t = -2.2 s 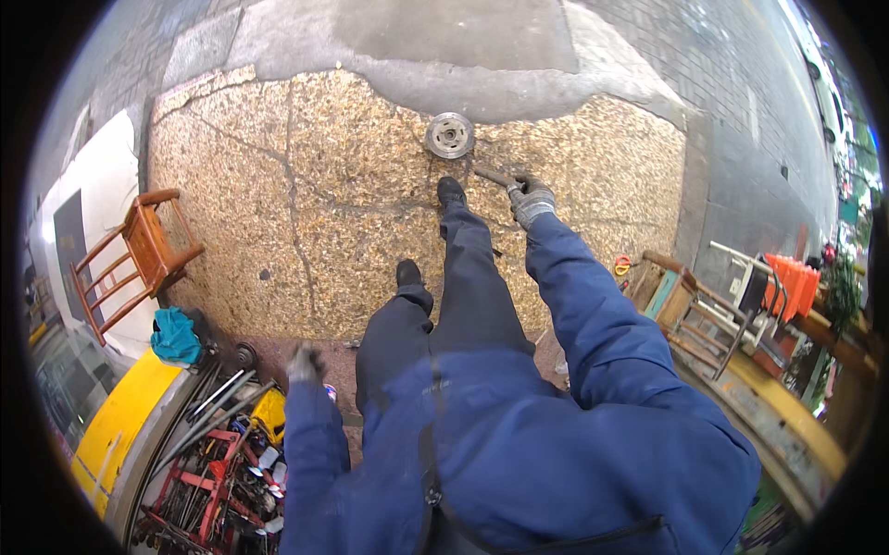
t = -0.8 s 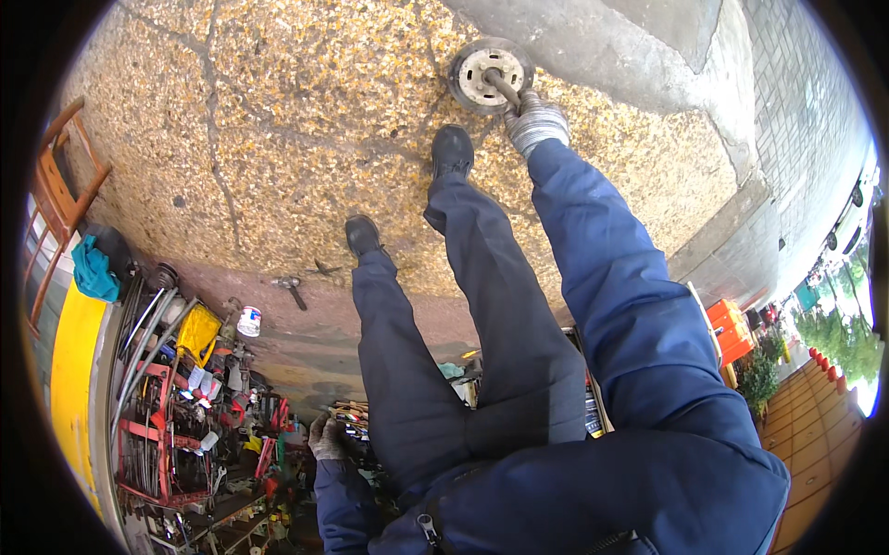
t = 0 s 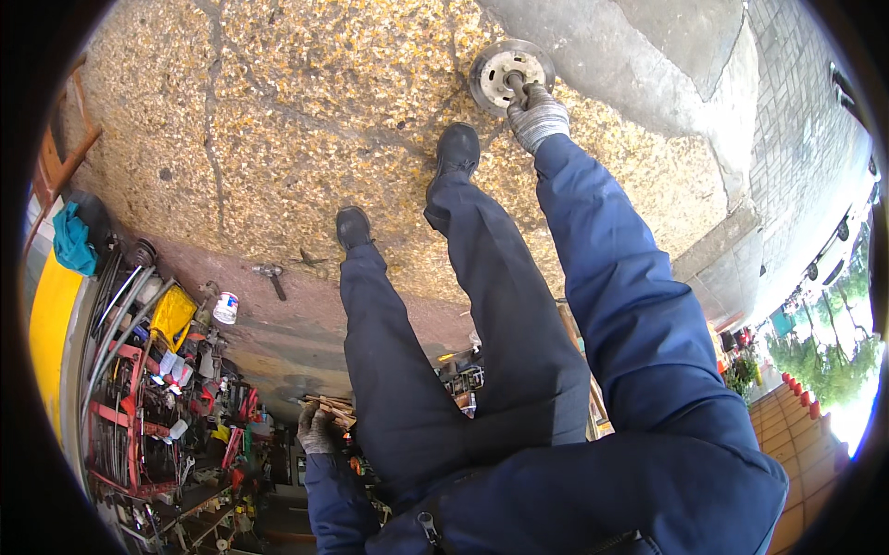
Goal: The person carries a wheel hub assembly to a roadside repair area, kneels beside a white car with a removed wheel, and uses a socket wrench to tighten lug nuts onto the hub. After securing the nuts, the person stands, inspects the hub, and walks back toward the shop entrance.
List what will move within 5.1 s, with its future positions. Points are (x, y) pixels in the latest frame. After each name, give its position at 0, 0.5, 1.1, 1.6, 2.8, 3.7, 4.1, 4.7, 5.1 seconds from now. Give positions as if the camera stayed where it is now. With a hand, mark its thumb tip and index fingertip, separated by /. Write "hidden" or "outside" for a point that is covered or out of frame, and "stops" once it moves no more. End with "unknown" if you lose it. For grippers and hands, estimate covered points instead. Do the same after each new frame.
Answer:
ball-peen hammer: (275, 280) (275, 280) (275, 280) (273, 274) (478, 122) (515, 170) (524, 182) (528, 207) (544, 198)
left hand: (322, 412)/(313, 404) (319, 405)/(319, 397) (287, 342)/(283, 334) (269, 278)/(264, 282) (389, 277)/(340, 250) (331, 281)/(324, 276) (434, 241)/(424, 219) (510, 160)/(508, 155) (519, 116)/(517, 119)
right hand: (515, 106)/(523, 96) (526, 107)/(538, 91) (569, 202)/(589, 185) (474, 210)/(486, 193) (473, 152)/(467, 129) (472, 170)/(474, 150) (528, 209)/(534, 197) (527, 227)/(530, 219) (539, 221)/(542, 214)

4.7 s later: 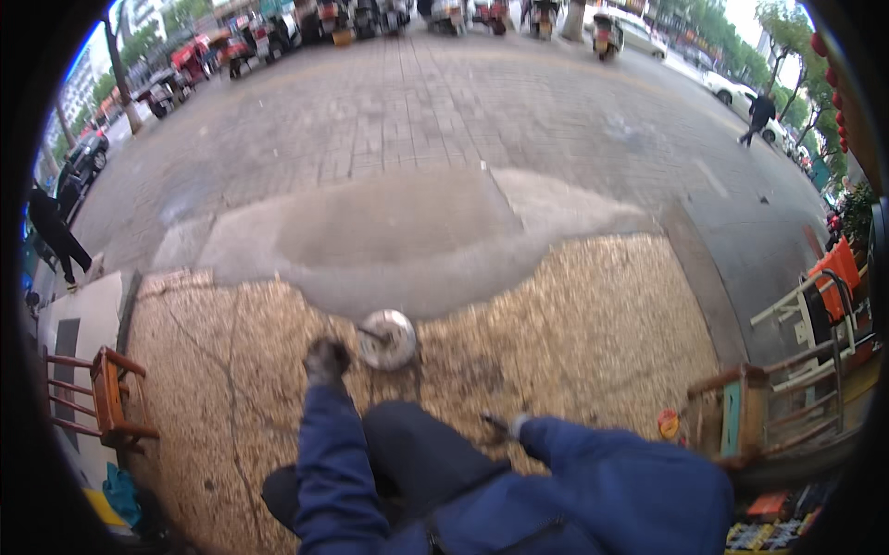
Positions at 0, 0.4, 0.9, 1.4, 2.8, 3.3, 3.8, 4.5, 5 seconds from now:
round metal wheel hub with studs: (386, 340) (386, 340) (386, 340) (386, 340) (386, 340) (386, 340) (383, 348) (409, 355) (424, 351)
short steel rod: (372, 333) (372, 333) (373, 338) (373, 330) (381, 327) (382, 338) (380, 343) (407, 359) (411, 353)
ball-peen hammer: (496, 423) (492, 403) (421, 329) (329, 307) (365, 312) (370, 313) (436, 361) (425, 380) (425, 380)
left hand: (332, 337)/(332, 337) (350, 333)/(349, 334) (360, 331)/(353, 337) (381, 339)/(360, 330) (389, 333)/(381, 327) (387, 339)/(380, 333) (369, 350)/(355, 343) (410, 360)/(409, 353) (436, 365)/(431, 357)
right hand: (506, 435)/(510, 430) (504, 420)/(508, 416) (439, 352)/(443, 343) (365, 332)/(367, 319) (382, 326)/(387, 320) (398, 340)/(405, 336) (453, 381)/(459, 385) (437, 362)/(445, 349) (451, 363)/(453, 355)

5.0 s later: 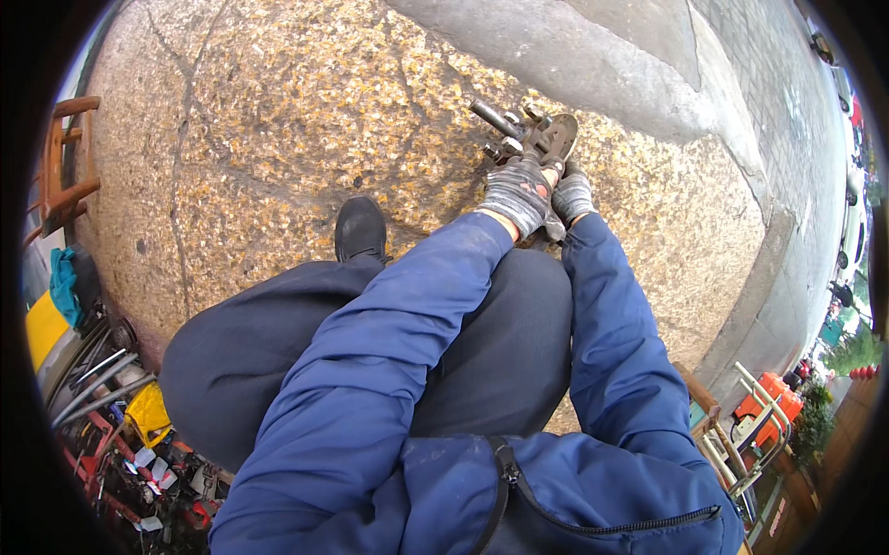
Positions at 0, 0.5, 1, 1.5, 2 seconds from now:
short steel rod: (503, 123) (521, 127) (567, 203) (557, 197) (546, 191)
left hand: (549, 182)/(545, 162) (562, 190)/(556, 182) (550, 191)/(550, 180) (550, 194)/(554, 184) (515, 153)/(507, 159)
right hand: (543, 169)/(549, 157) (559, 174)/(548, 170) (564, 214)/(565, 201) (543, 200)/(550, 189) (539, 198)/(545, 180)

